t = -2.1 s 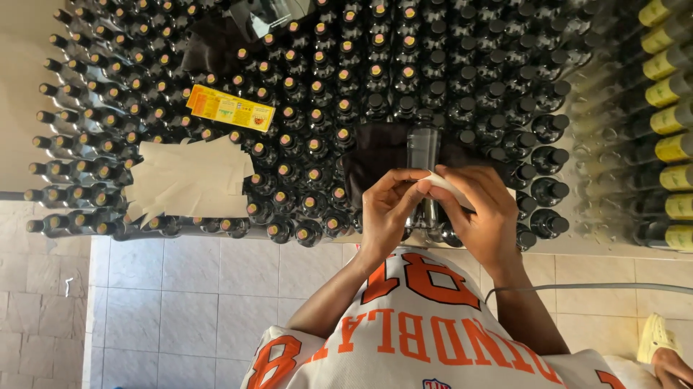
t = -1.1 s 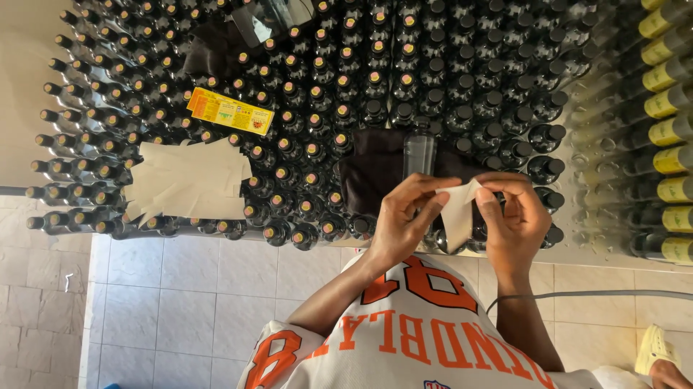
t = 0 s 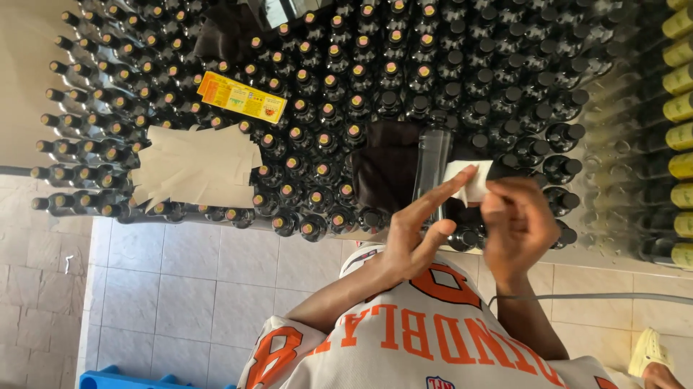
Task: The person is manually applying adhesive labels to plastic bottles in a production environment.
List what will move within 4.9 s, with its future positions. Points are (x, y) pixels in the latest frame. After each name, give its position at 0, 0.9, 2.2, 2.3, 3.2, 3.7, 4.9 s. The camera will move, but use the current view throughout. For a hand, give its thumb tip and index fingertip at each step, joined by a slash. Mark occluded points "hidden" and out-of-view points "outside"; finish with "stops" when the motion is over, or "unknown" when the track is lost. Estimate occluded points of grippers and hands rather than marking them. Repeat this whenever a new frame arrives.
yellow adhesive label: (469, 182) (381, 176) (424, 162) (427, 162) (443, 176) (444, 166) (442, 169)
white backing paper strip: (467, 179) (256, 169) hidden hidden hidden hidden hidden
left hand: (450, 224)/(463, 173) (197, 165)/(220, 151) (388, 158)/(389, 147) (389, 158)/(391, 149) (419, 165)/(412, 167) (419, 156)/(414, 159) (418, 159)/(411, 165)
right hand: (490, 194)/(491, 186) (432, 183)/(437, 178) (422, 220)/(413, 208) (430, 217)/(420, 208) (449, 172)/(458, 176) (450, 160)/(457, 165) (450, 166)/(456, 164)

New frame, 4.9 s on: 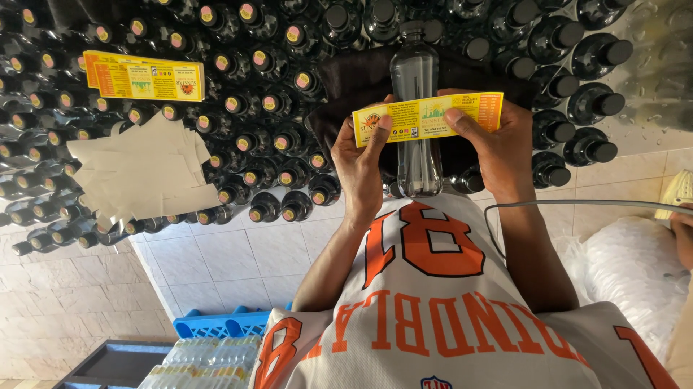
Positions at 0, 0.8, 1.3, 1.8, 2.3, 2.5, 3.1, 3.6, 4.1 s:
yellow adhesive label: (428, 118) (427, 118) (427, 119) (424, 117) (459, 160) (477, 160) (485, 161) (450, 184) (441, 182)
clear plastic bottle with black cap: (417, 117) (417, 117) (417, 117) (414, 114) (473, 110) (508, 110) (518, 108) (447, 148) (428, 147)
left hand: (392, 117)/(385, 123) (392, 118)/(384, 125) (394, 116)/(386, 124) (392, 117)/(388, 127) (407, 155)/(396, 165) (441, 169)/(417, 167) (448, 206)/(435, 182) (390, 154)/(426, 141) (411, 147)/(397, 126)
right hand: (438, 111)/(446, 101) (439, 112)/(447, 101) (437, 113)/(445, 102) (436, 113)/(448, 110) (496, 206)/(521, 102) (436, 220)/(460, 120) (430, 166)/(459, 120) (422, 168)/(477, 116) (416, 187)/(455, 137)

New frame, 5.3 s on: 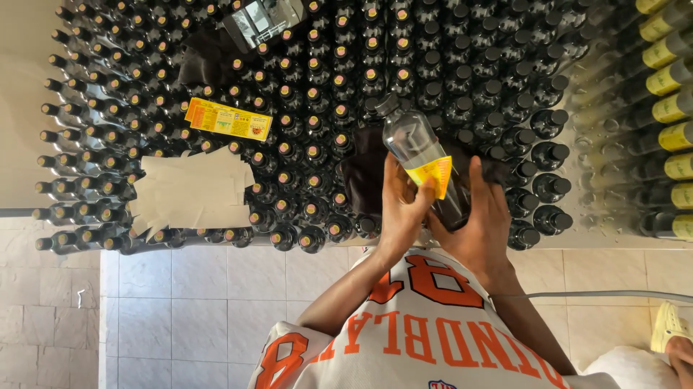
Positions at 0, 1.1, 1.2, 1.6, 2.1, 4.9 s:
yellow adhesive label: (431, 176) (438, 175) (438, 174) (446, 169) (442, 171) hidden
left hand: (435, 185)/(401, 142) (431, 175)/(399, 127) (431, 173)/(400, 127) (465, 185)/(439, 134) (446, 170)/(433, 129) (436, 168)/(422, 148)
right hand: (430, 210)/(476, 162) (437, 202)/(488, 179) (434, 204)/(485, 180) (446, 195)/(494, 174) (443, 197)/(487, 176) unknown

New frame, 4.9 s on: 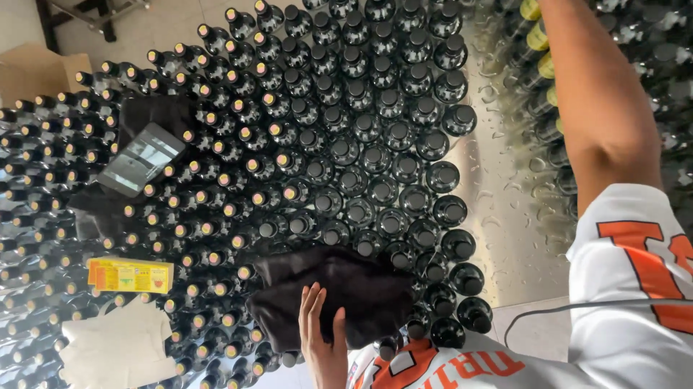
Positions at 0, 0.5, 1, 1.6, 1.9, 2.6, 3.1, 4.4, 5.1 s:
left hand: (340, 311)/(323, 289) (336, 310)/(321, 289) (333, 310)/(320, 289) (314, 326)/(298, 307) (291, 323)/(269, 306) (289, 297)/(272, 283) (285, 308)/(278, 303) (260, 317)/(259, 312) (268, 327)/(247, 313)

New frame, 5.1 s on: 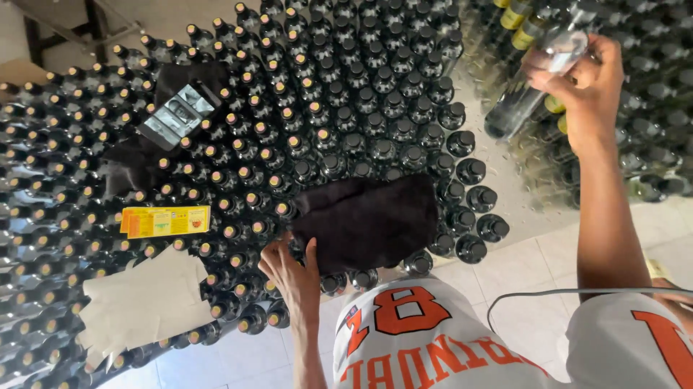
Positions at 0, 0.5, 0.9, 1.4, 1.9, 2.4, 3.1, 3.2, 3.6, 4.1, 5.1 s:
clear plastic bottle with black cap: (538, 78) (396, 202) (367, 224) (368, 220) stops
left hand: (312, 242)/(288, 236) (319, 243)/(301, 254) (299, 247)/(304, 249) (323, 237)/(317, 246) (341, 242)/(337, 225) (362, 236)/(356, 221) (344, 214)/(346, 206) (340, 213)/(340, 205) (297, 245)/(288, 226) (298, 343)/(308, 344) (372, 366)/(371, 367)
right hand: (538, 78)/(579, 44) (382, 181)/(392, 164) (354, 206)/(370, 173) (361, 204)/(370, 178) (401, 196)/(415, 173) (411, 210)/(418, 199) (356, 212)/(352, 199) (361, 193)/(358, 187) (431, 200)/(433, 192) (458, 210)/(457, 204) (496, 205)/(496, 201)

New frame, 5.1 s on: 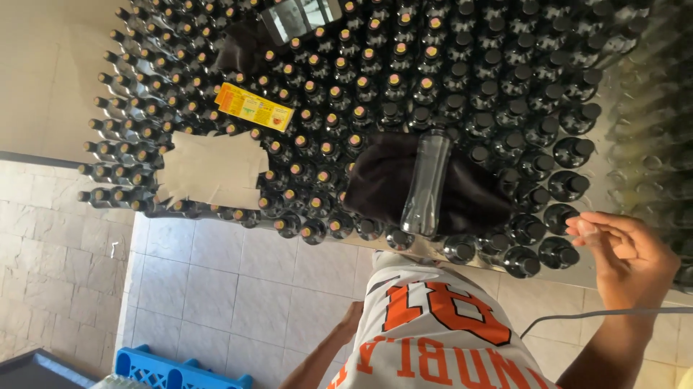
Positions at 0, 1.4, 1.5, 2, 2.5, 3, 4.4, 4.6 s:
yellow label with white backing: (257, 108) (257, 108) (257, 108) (257, 108) (257, 108) (248, 107) (467, 230) (480, 233)
left hand: (365, 316)/(364, 316) (357, 320)/(355, 324) (354, 309)/(352, 314) (266, 230)/(283, 234) (271, 133)/(273, 119) (258, 126)/(262, 119) (435, 213)/(439, 205) (441, 215)/(445, 204)
right hand: (581, 222)/(584, 218) (519, 249)/(512, 239) (508, 252)/(503, 242) (453, 229)/(456, 226) (433, 243)/(436, 240) (452, 230)/(454, 225) (439, 220)/(452, 201) (444, 219)/(456, 206)

